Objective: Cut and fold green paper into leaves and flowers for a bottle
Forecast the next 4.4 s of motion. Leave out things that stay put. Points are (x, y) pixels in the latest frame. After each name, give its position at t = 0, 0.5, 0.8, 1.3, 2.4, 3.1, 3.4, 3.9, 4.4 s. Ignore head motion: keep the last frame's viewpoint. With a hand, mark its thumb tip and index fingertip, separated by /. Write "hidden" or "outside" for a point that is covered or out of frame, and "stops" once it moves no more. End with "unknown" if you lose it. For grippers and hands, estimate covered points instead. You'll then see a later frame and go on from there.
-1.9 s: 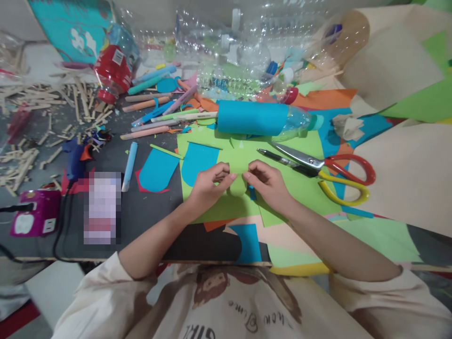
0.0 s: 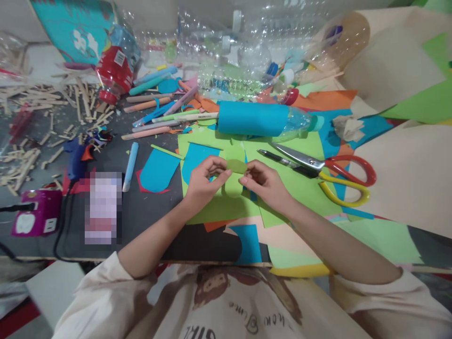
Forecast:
left hand: (232, 172)/(224, 171) (234, 175)/(231, 163) (234, 176)/(234, 166) (243, 182)/(218, 185) (248, 180)/(217, 187) (237, 176)/(222, 191) (237, 178)/(225, 191) (237, 178)/(226, 194) (239, 179)/(223, 188)
right hand: (235, 180)/(243, 178) (234, 179)/(248, 186) (239, 178)/(245, 184) (244, 171)/(259, 184) (245, 170)/(253, 188) (239, 180)/(253, 185) (239, 178)/(254, 185) (241, 177)/(257, 186) (240, 181)/(255, 190)

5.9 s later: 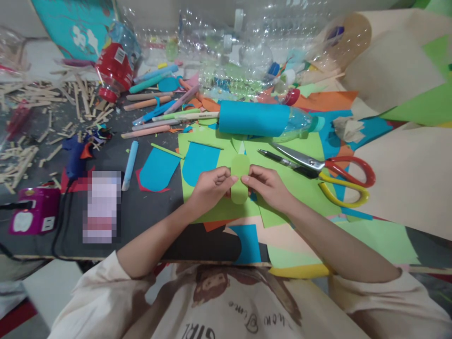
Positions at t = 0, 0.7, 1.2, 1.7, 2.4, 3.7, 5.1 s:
small green oval paper cutout: (239, 179) (240, 180) (238, 179) (237, 179) (238, 176) (239, 180) (239, 166)
left hand: (236, 178)/(225, 188) (236, 179)/(224, 189) (234, 177)/(223, 188) (233, 176)/(219, 189) (234, 174)/(226, 186) (236, 177)/(223, 189) (231, 172)/(226, 157)
right hand: (240, 177)/(254, 187) (239, 184)/(253, 187) (239, 177)/(251, 186) (240, 170)/(249, 187) (238, 175)/(250, 184) (237, 180)/(246, 182) (244, 170)/(250, 177)

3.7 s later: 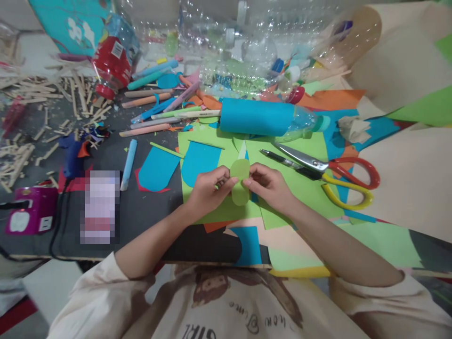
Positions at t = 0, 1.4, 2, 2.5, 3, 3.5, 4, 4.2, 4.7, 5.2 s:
small green oval paper cutout: (240, 181) (241, 167) (243, 168) (250, 171) (248, 170) (251, 180) (251, 179) (257, 180) stops
left hand: (237, 177)/(224, 190) (233, 173)/(227, 157) (227, 174)/(237, 167) (247, 196)/(258, 164) (251, 204)/(257, 161) (253, 213)/(256, 160) (256, 215)/(252, 161) (257, 218)/(254, 160) (256, 219)/(260, 165) (253, 212)/(266, 174)
right hand: (239, 181)/(247, 183) (246, 170)/(251, 178) (246, 170)/(252, 177) (246, 170)/(251, 176) (248, 174)/(244, 176) (245, 178)/(243, 181) (242, 180)/(245, 180) (239, 183)/(247, 181) (245, 178)/(245, 178) (249, 175)/(249, 173)

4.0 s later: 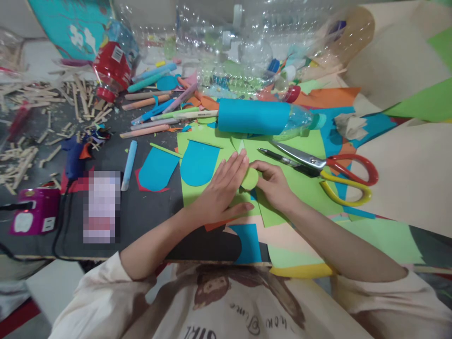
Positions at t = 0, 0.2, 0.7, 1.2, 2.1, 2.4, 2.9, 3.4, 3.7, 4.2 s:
left hand: (254, 213)/(249, 159) (255, 215)/(251, 159) (254, 217)/(257, 163) (251, 210)/(264, 172) (251, 205)/(262, 167) (249, 203)/(262, 165) (248, 203)/(261, 165) (245, 199)/(259, 165) (238, 190)/(248, 152) (243, 192)/(253, 166)

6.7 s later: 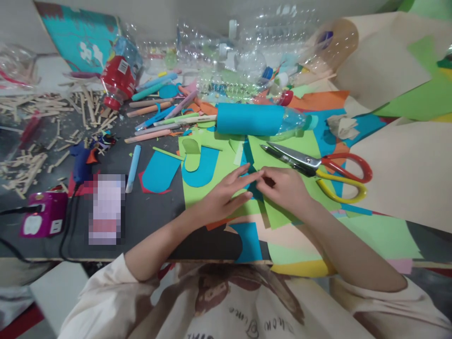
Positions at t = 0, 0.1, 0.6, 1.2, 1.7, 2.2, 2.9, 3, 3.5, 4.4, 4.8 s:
square green paper sheet: (291, 178) (291, 178) (292, 177) (289, 179) (287, 180) (240, 205) (244, 202) (243, 207) (246, 214) (245, 215) (245, 197)
left hand: (249, 194)/(262, 174) (252, 197)/(265, 173) (243, 184)/(253, 173) (271, 191)/(264, 175) (255, 189)/(244, 155) (212, 211)/(197, 176) (223, 237)/(237, 221) (221, 239)/(236, 225) (221, 236)/(233, 215) (235, 224)/(241, 199) (235, 203)/(242, 182)
right hand: (257, 180)/(264, 189) (255, 181)/(264, 190) (257, 179)/(262, 186) (258, 180)/(243, 174) (253, 185)/(243, 157) (275, 167)/(268, 151) (267, 172)/(258, 152) (264, 174)/(254, 158) (259, 173)/(243, 176) (245, 220)/(243, 182) (247, 201)/(248, 164)

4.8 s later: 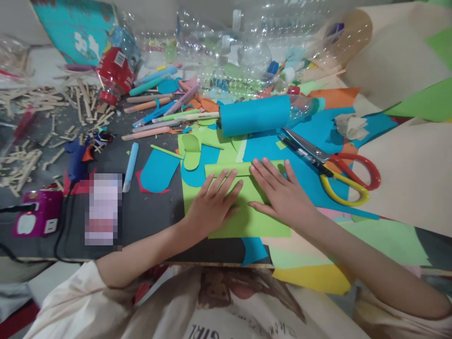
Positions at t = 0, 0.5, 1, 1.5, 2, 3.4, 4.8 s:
left hand: (236, 204)/(243, 182) (240, 214)/(245, 189) (239, 215)/(244, 189) (240, 215)/(244, 189) (240, 215)/(244, 189) (240, 212)/(245, 186) (234, 191)/(237, 182)
right hand: (248, 202)/(251, 165) (250, 200)/(246, 173) (250, 201)/(246, 178) (250, 202)/(245, 178) (249, 202)/(245, 178) (250, 210)/(247, 187) (243, 185)/(239, 171)

